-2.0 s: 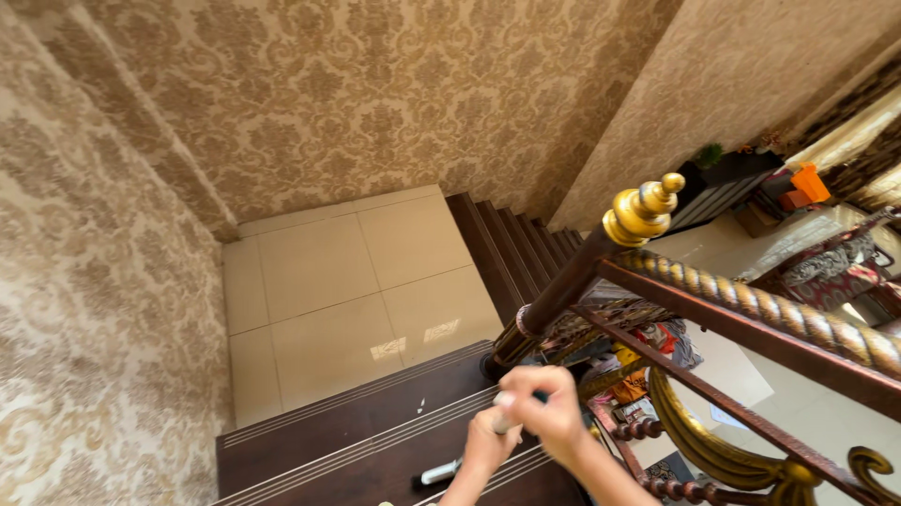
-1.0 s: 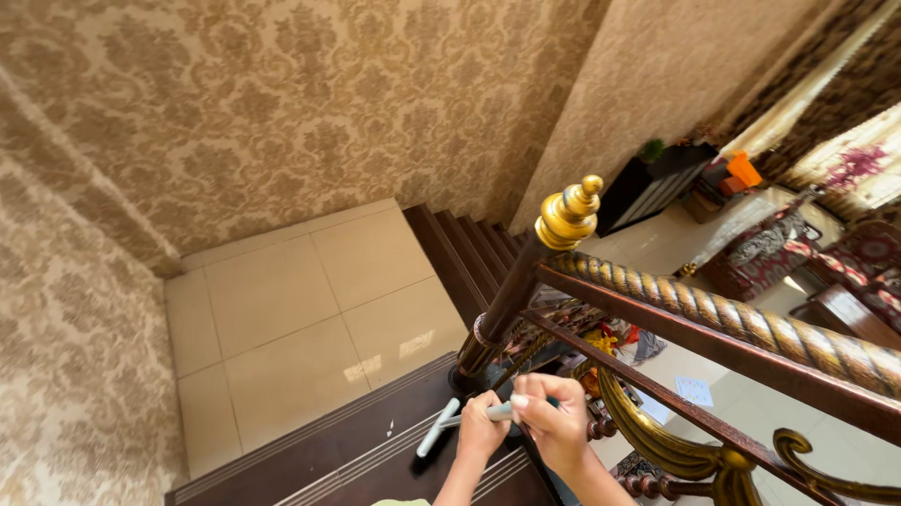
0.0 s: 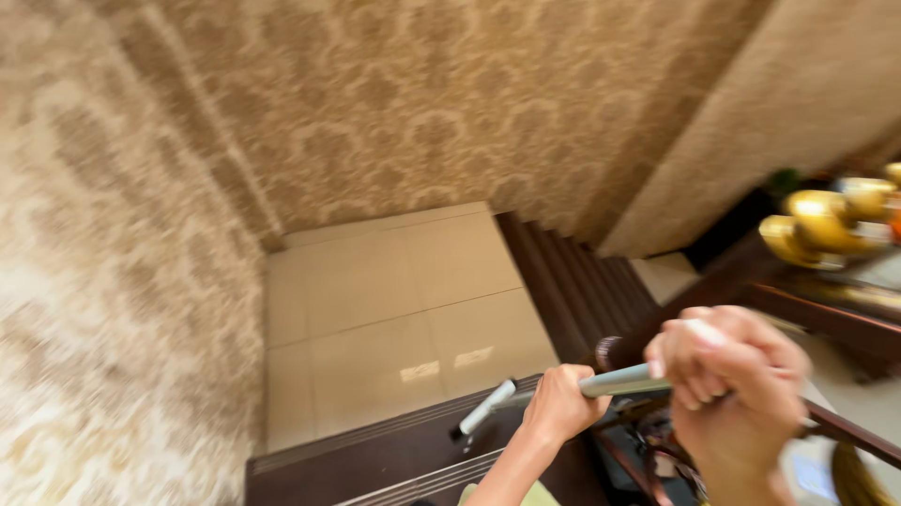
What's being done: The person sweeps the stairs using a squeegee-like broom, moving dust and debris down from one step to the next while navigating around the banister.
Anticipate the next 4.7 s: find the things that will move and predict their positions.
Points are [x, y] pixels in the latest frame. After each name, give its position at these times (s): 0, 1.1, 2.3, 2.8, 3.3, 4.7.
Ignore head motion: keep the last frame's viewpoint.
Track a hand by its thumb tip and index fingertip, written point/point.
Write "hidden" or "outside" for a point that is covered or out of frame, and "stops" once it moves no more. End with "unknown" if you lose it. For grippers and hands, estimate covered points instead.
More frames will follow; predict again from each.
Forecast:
grey long-handled broom: [549, 394] [281, 407] [347, 396] [364, 333] [375, 361] [530, 307]
left hand: [604, 389]/[591, 395] [343, 399]/[329, 405] [406, 409]/[395, 408] [411, 355]/[399, 360] [427, 363]/[421, 363] [549, 331]/[541, 324]
right hand: [712, 336]/[720, 383] [311, 362]/[324, 376] [370, 343]/[392, 355] [356, 354]/[372, 350] [374, 327]/[391, 318] [524, 265]/[540, 273]

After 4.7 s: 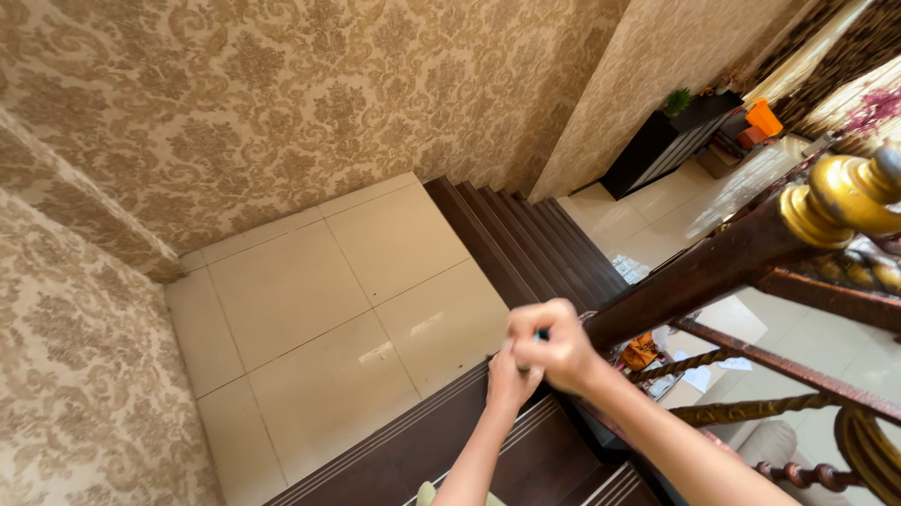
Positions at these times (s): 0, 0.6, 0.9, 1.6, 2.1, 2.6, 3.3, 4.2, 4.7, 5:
grey long-handled broom: [521, 358] [498, 356] [507, 364] [528, 354] [547, 372] [516, 361] [542, 335] [536, 377] [531, 366] [519, 387]
left hand: [539, 362]/[526, 353] [536, 365]/[524, 353] [525, 362]/[519, 353] [534, 359]/[526, 361] [549, 373]/[541, 376] [548, 347]/[538, 350] [554, 354]/[547, 352] [546, 366]/[538, 351] [548, 378]/[536, 368] [529, 381]/[521, 365]
right hand: [518, 338]/[544, 346] [536, 367]/[563, 352] [526, 373]/[548, 366] [543, 325]/[570, 337] [567, 325]/[585, 338] [586, 349]/[623, 350] [564, 404]/[573, 392] [557, 398]/[573, 382] [568, 407]/[586, 387] [537, 433]/[551, 411]

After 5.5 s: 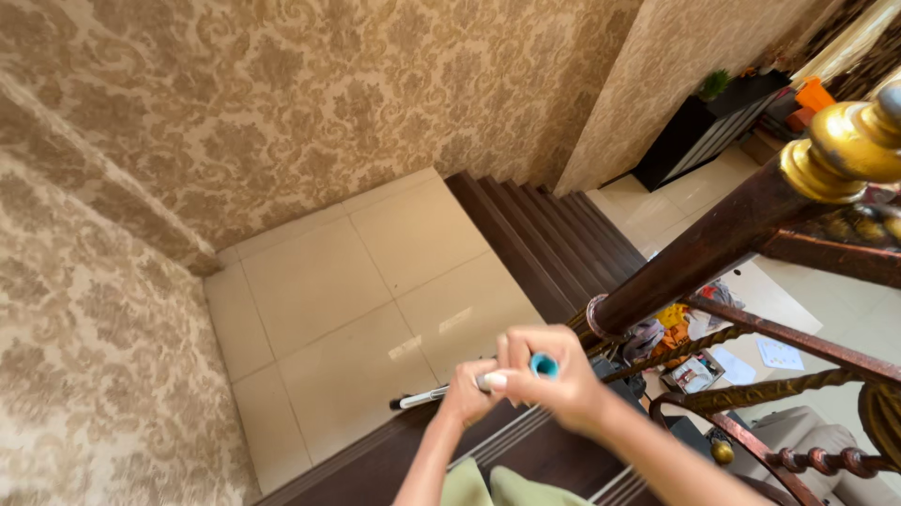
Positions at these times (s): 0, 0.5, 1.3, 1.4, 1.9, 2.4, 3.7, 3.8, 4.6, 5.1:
grey long-handled broom: [472, 384] [367, 453] outside outside [236, 451] [268, 460] [468, 334] [475, 315] [487, 295] [417, 338]
left hand: [510, 387]/[506, 382] [405, 430]/[400, 422] outside/[286, 495] [297, 491]/[298, 480] [330, 421]/[322, 404] [360, 427]/[355, 416] [501, 334]/[502, 327] [507, 325]/[508, 320] [518, 320]/[505, 324] [465, 352]/[463, 349]
right hand: [505, 357]/[536, 370] [338, 498]/[361, 494] outside [172, 482]/[202, 497] [135, 481]/[164, 478] [212, 471]/[233, 469] [487, 313]/[506, 313] [491, 322]/[509, 321] [477, 325]/[490, 327] [421, 319]/[433, 333]

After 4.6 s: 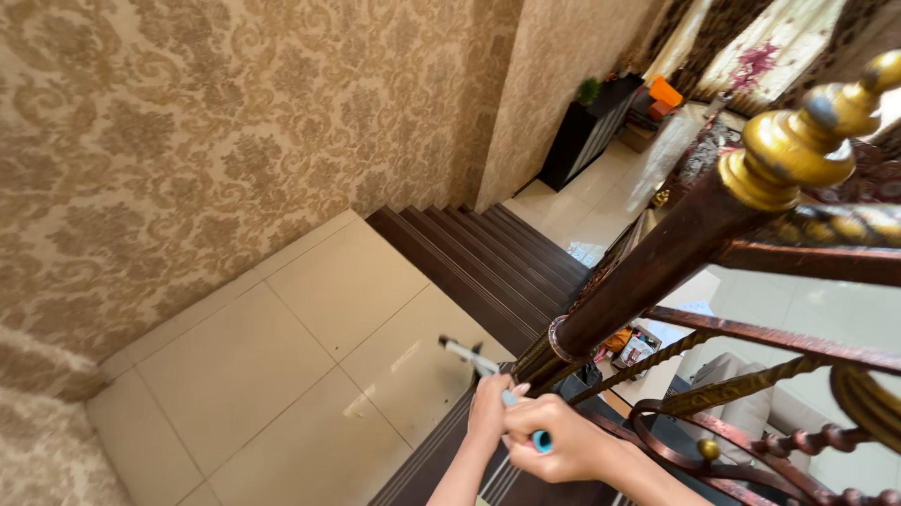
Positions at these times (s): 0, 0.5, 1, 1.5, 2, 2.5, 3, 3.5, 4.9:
grey long-handled broom: [490, 377] [425, 480] outside outside outside outside outside outside outside
left hand: [525, 386]/[510, 395] [485, 463]/[480, 458] outside/[334, 505] outside outside outside outside outside outside
right hand: [513, 442]/[531, 440] [443, 480]/[472, 499] outside outside outside outside outside outside outside

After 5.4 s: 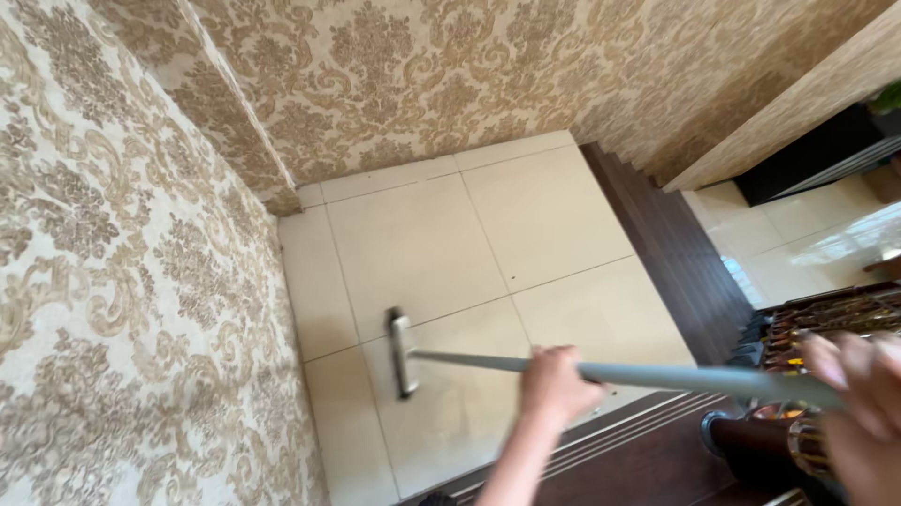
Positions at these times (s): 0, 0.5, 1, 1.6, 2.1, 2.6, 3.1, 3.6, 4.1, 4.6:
grey long-handled broom: [549, 368] [508, 395] [455, 426] [589, 388] [615, 410] [530, 417] [648, 315] [417, 257] [416, 137] [340, 133]
left hand: [594, 389]/[575, 374] [515, 390]/[519, 385] [481, 426]/[469, 425] [605, 405]/[578, 400] [617, 412]/[607, 420] [544, 437]/[536, 425] [664, 347]/[653, 336] [448, 281]/[434, 290] [460, 178]/[447, 188] [372, 177]/[366, 188]
right hand: [806, 365]/[806, 396] [619, 364]/[641, 401] [575, 341]/[593, 365] [813, 294]/[829, 337] [769, 434]/[832, 470] [744, 402]/[734, 408] [900, 329]/outside [549, 162]/[563, 182] [443, 25]/[440, 48] [366, 15]/[385, 35]

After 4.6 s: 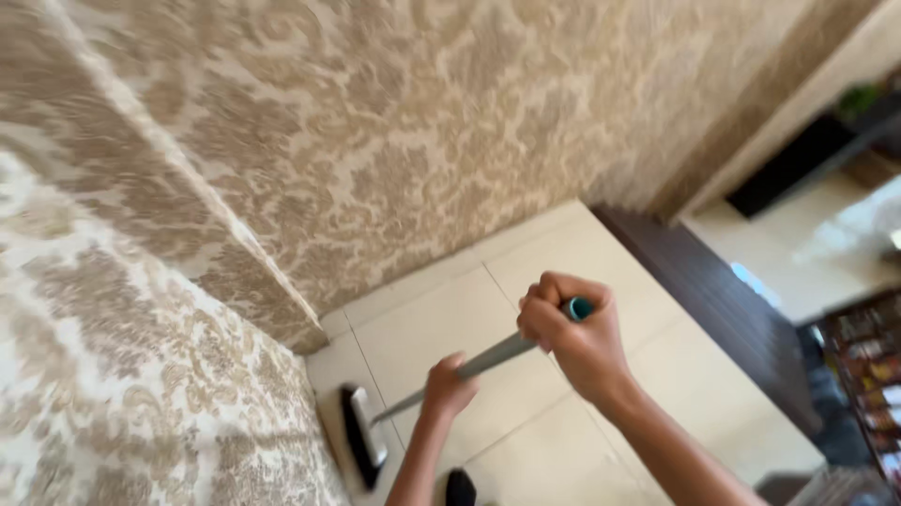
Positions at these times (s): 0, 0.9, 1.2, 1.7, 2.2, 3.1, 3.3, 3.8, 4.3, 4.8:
grey long-handled broom: [458, 372] [431, 246] [435, 207] [383, 228] [397, 214] [416, 185] [456, 160] [428, 254] [468, 179] [413, 236]
left hand: [464, 374]/[459, 386] [462, 257]/[453, 270] [469, 227]/[456, 243] [427, 250]/[420, 264] [442, 238]/[435, 247] [451, 216]/[445, 222] [489, 187]/[480, 194] [466, 272]/[458, 279] [502, 211]/[493, 218] [441, 267]/[429, 275]
right hand: [531, 309]/[567, 335] [481, 162]/[498, 173] [534, 80]/[549, 92] [481, 112]/[487, 130] [440, 137]/[459, 148] [450, 120]/[469, 131] [482, 119]/[491, 127] [538, 176]/[539, 184] [534, 117]/[536, 133] [479, 151]/[496, 167]

